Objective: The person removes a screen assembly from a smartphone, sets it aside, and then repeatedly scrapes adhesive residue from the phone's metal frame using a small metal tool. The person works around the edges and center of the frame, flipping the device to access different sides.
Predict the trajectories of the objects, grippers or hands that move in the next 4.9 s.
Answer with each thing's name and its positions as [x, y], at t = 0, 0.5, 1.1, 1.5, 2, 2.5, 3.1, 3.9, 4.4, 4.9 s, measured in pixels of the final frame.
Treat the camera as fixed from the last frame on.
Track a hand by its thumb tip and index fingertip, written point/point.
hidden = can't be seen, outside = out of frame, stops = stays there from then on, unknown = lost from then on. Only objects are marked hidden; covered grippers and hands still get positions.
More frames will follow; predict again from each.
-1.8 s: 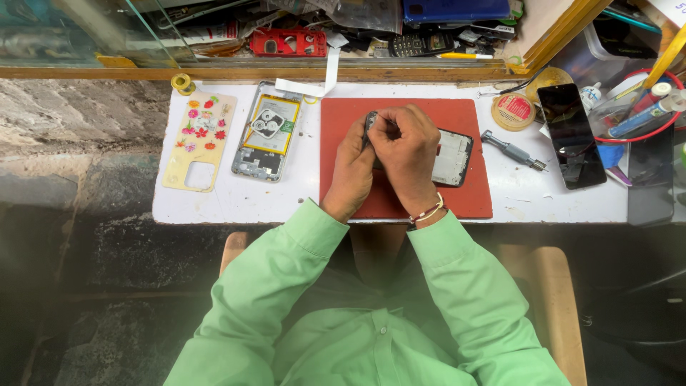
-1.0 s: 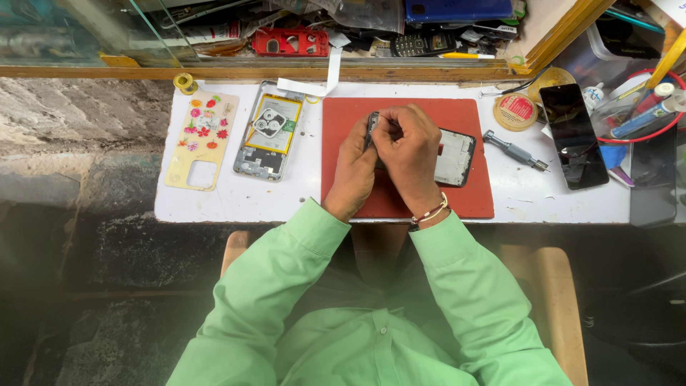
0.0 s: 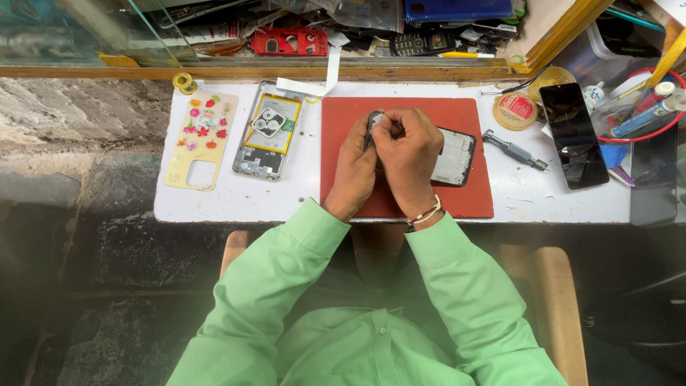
silver phone frame with black rim: [419, 149] [414, 148] [398, 125] [408, 125] [414, 127] [414, 126] [412, 128] [412, 131] [401, 162] [408, 160]
small metal scraper blade: [377, 119] [395, 118] [417, 116] [433, 115] [398, 84] [392, 87] [381, 86] [392, 86] [436, 120] [472, 148]
left hand: [378, 136]/[385, 114] [380, 138]/[382, 112] [350, 70]/[386, 64] [372, 52]/[428, 54] [376, 64]/[424, 60] [377, 66]/[425, 60] [361, 61]/[425, 58] [366, 63]/[422, 68] [414, 85]/[434, 111] [365, 169]/[362, 144]
right hand: [381, 120]/[389, 120] [420, 118]/[424, 120] [437, 145]/[440, 146] [432, 121]/[437, 117] [401, 86]/[405, 81] [396, 88]/[397, 84] [385, 93]/[386, 90] [400, 87]/[401, 82] [443, 112]/[445, 109] [470, 152]/[473, 150]

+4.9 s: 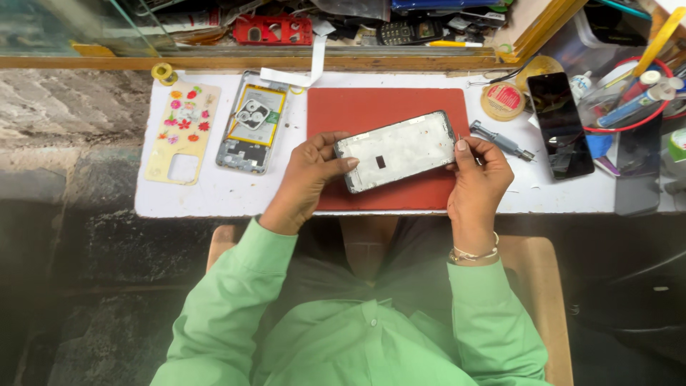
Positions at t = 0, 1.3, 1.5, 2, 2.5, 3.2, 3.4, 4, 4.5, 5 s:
small metal scraper blade: [460, 139] [348, 143] [349, 140] [349, 142] [347, 143] [352, 142] [354, 140] [360, 139] [366, 136] [368, 135]
right hand: [458, 143]/[461, 141] [352, 142]/[357, 138] [354, 140]/[360, 136] [355, 143]/[359, 139] [353, 142]/[358, 139] [358, 143]/[361, 138] [361, 142]/[365, 136] [364, 141]/[368, 136] [369, 140]/[372, 136] [371, 138]/[372, 135]

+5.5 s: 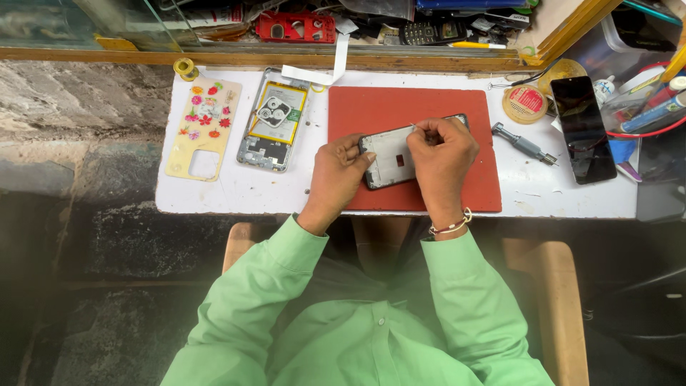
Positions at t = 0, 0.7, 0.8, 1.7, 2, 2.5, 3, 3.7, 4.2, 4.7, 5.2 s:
small metal scraper blade: [414, 128] [450, 125] [460, 122] [452, 123] [440, 126] [425, 131] [413, 134] [373, 142] [433, 123] [366, 143] [417, 128]
right hand: [419, 129]/[421, 126] [454, 128]/[455, 125] [461, 125]/[463, 123] [455, 125]/[456, 123] [443, 128]/[445, 128] [425, 134]/[428, 132] [414, 136]/[416, 136] [387, 143]/[387, 135] [443, 120]/[442, 116] [375, 148]/[373, 144] [447, 118]/[444, 116]

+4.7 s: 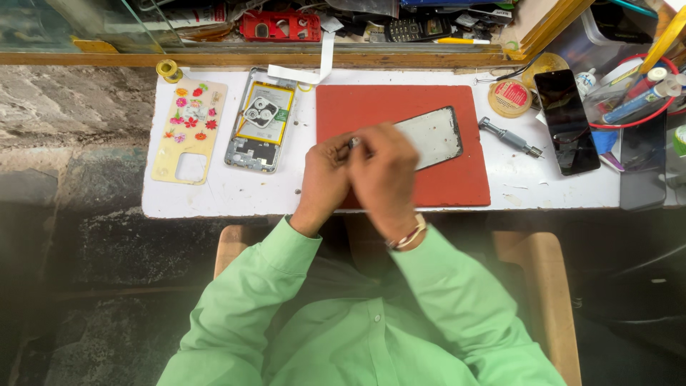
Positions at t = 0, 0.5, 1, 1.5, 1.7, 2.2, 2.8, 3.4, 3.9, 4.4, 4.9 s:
small metal scraper blade: [355, 142] [406, 124] [452, 109] [400, 125] [414, 120] [448, 111] hidden hidden hidden hidden hidden
left hand: [361, 155]/[364, 137] [363, 155]/[359, 133] [364, 155]/[360, 132] [363, 154]/[361, 133] [364, 154]/[360, 133] [362, 153]/[358, 133] [361, 146]/[349, 126] [393, 127]/[392, 128] [396, 124]/[396, 124] [393, 129]/[394, 120] [389, 125]/[389, 124]
right hand: [364, 145]/[362, 142] [434, 114]/[431, 112] [460, 100]/[456, 97] [408, 116]/[410, 110] [463, 97]/[462, 93] [452, 101]/[457, 96] [459, 118]/[463, 108] [450, 119]/[454, 108] stops

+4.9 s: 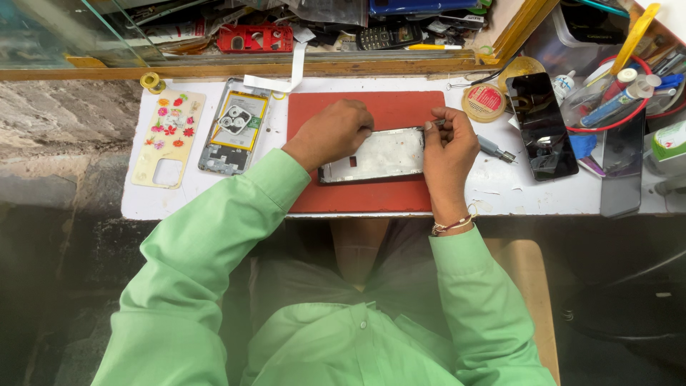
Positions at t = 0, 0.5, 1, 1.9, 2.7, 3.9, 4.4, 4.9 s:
left hand: [366, 130]/[367, 130] [375, 131]/[371, 136] [381, 132]/[371, 139] [366, 139]/[367, 130] [374, 131]/[372, 132] [355, 133]/[351, 124] [352, 144]/[347, 138] [385, 128]/[383, 127]

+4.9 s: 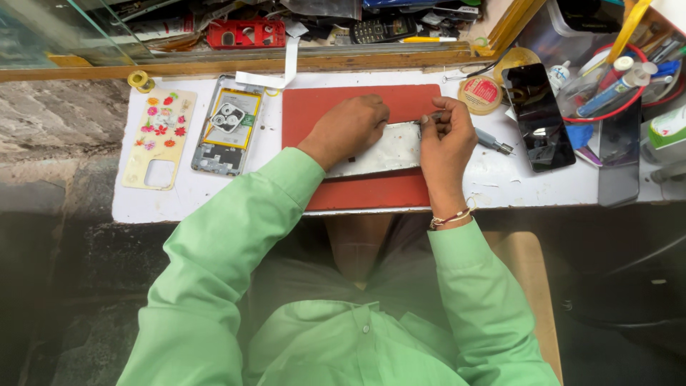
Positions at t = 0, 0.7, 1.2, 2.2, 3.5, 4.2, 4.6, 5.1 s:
silver phone frame with black rim: [371, 151] [364, 150] [361, 159] [364, 154] [383, 158] stops
small metal scraper blade: hidden [444, 113] [451, 116] [462, 122] [332, 145] [330, 147] [334, 142] [345, 141]
left hand: [380, 123]/[378, 122] [341, 180]/[331, 126] [321, 193]/[300, 125] [340, 193]/[318, 127] [344, 156]/[350, 145] [342, 151]/[352, 144] [346, 160]/[350, 146] [346, 162]/[350, 144]
right hand: [425, 117]/[434, 103] [446, 110]/[452, 102] [449, 115]/[455, 107] [474, 119]/[477, 114] [333, 145]/[338, 141] [334, 147]/[334, 139] [339, 142]/[341, 138] [348, 142]/[351, 138]

